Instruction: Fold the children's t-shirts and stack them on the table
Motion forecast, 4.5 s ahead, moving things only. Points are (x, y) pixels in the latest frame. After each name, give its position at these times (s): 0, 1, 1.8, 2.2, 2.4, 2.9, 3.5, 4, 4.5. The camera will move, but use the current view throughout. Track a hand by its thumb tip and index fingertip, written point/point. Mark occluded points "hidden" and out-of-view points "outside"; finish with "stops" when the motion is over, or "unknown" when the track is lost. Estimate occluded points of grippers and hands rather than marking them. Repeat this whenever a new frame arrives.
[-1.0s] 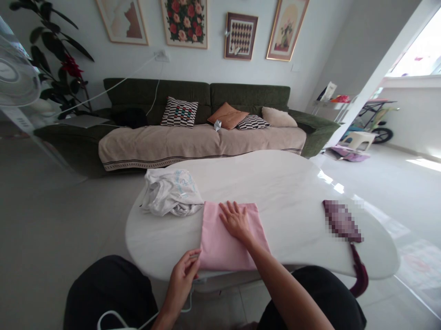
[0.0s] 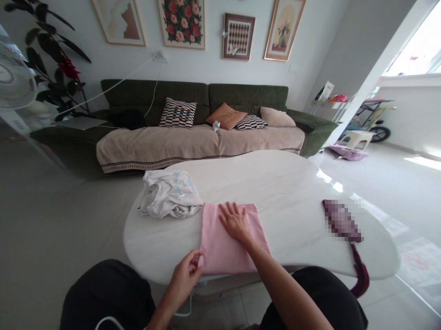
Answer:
pink t-shirt: (233, 239) (237, 239) (243, 183) (233, 230) (231, 224) (249, 223) (242, 226) (240, 227) (243, 224)
left hand: (203, 265)/(204, 254) (222, 222)/(215, 210) (210, 190)/(211, 185) (210, 230)/(212, 218) (246, 272)/(251, 256) (215, 229)/(222, 227) (209, 213)/(209, 214) (206, 215)/(206, 214) (215, 235)/(212, 223)

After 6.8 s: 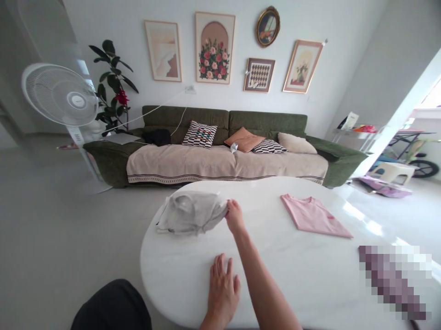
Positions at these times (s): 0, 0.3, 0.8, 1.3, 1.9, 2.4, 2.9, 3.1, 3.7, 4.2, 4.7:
light grey t-shirt with blue print: (194, 211) (243, 236) (247, 242) (249, 253) (262, 274) outside (302, 223) (260, 244) (253, 258) (254, 259) (257, 258)
left hand: (233, 276)/(232, 261) (234, 275)/(232, 265) (232, 278)/(233, 270) (229, 281)/(235, 280) (266, 312)/(260, 287) (212, 272)/(217, 260) (221, 217)/(218, 191) (215, 262)/(227, 247) (242, 280)/(247, 261) (243, 260)/(240, 243) (244, 260)/(241, 242)
right hand: (228, 204)/(224, 206) (287, 237)/(290, 234) (253, 282)/(246, 274) (283, 285)/(275, 279) outside/(295, 305) unknown

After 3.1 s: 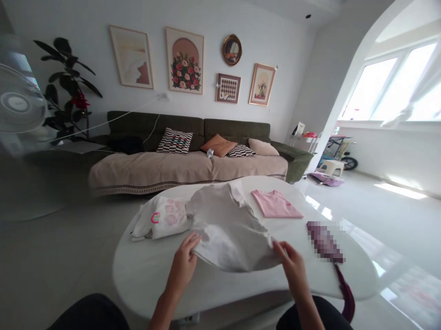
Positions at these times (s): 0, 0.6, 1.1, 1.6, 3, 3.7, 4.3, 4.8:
light grey t-shirt with blue print: (231, 229) (227, 246) (229, 249) (232, 248) (234, 250) (231, 249) (239, 249) (243, 247)
left hand: (193, 253)/(203, 238) (218, 264)/(222, 248) (220, 251)/(217, 236) (220, 250)/(217, 235) (217, 231)/(215, 223) (218, 232)/(215, 220) (200, 212)/(197, 208) (195, 202)/(193, 202)
right hand: (276, 246)/(276, 252) (273, 272)/(272, 273) (265, 250)/(263, 250) (253, 216)/(254, 211) unknown

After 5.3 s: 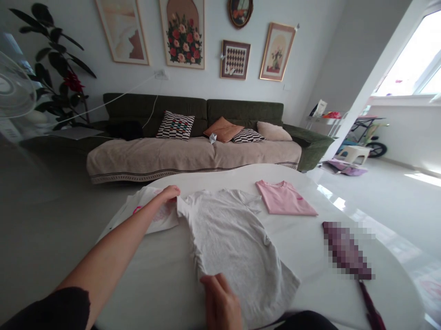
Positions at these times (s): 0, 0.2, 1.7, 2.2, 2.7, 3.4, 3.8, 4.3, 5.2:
light grey t-shirt with blue print: (236, 249) (239, 248) (230, 253) (231, 256) (230, 257) (226, 258) (224, 258) (222, 258) (219, 258)
left hand: (185, 190)/(183, 190) (204, 187)/(201, 186) (210, 240)/(207, 226) (209, 248)/(207, 231) stops
right hand: (210, 287)/(200, 284) (234, 278)/(228, 279) (188, 310)/(196, 274) (263, 214)/(263, 214) unknown

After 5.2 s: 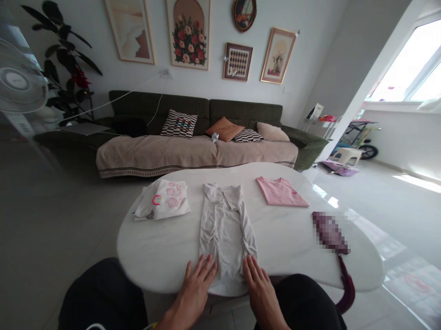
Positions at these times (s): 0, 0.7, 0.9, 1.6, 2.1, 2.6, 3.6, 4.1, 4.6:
light grey t-shirt with blue print: (227, 237) (227, 229) (226, 225) (229, 194) (226, 224) (229, 225) (226, 226) (231, 237) (223, 232)
left hand: (200, 294)/(218, 265) (212, 203)/(210, 204) (210, 203)/(207, 201) (205, 202)/(208, 198) (199, 233)/(198, 234) (202, 234)/(202, 232) (204, 235)/(202, 227) unknown
right hand: (260, 288)/(241, 265) (245, 206)/(242, 205) (244, 204)/(241, 202) (259, 209)/(254, 205) (233, 249)/(227, 239) (214, 245)/(212, 238) (232, 240)/(238, 227) (225, 231)/(233, 219) (226, 242)/(231, 224)

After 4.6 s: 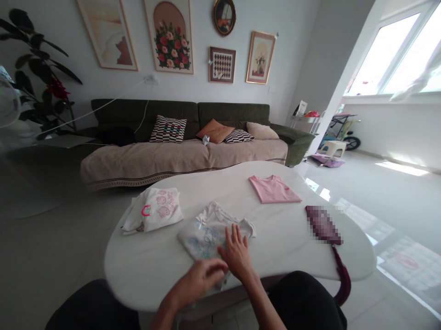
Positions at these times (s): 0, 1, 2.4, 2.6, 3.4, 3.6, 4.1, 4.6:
light grey t-shirt with blue print: (215, 237) (246, 246) (276, 182) (275, 184) (271, 187) (271, 187) (270, 187) (269, 196)
left hand: (217, 260)/(219, 256) (221, 248)/(223, 238) (264, 199)/(255, 191) (242, 205)/(237, 197) (161, 226)/(145, 221) (171, 230)/(158, 222) stops
right hand: (222, 246)/(226, 227) (269, 238)/(265, 239) (270, 193)/(271, 188) (265, 194)/(265, 188) (247, 255)/(244, 242) (249, 247)/(246, 237) (258, 206)/(261, 207) (259, 225)/(264, 216)

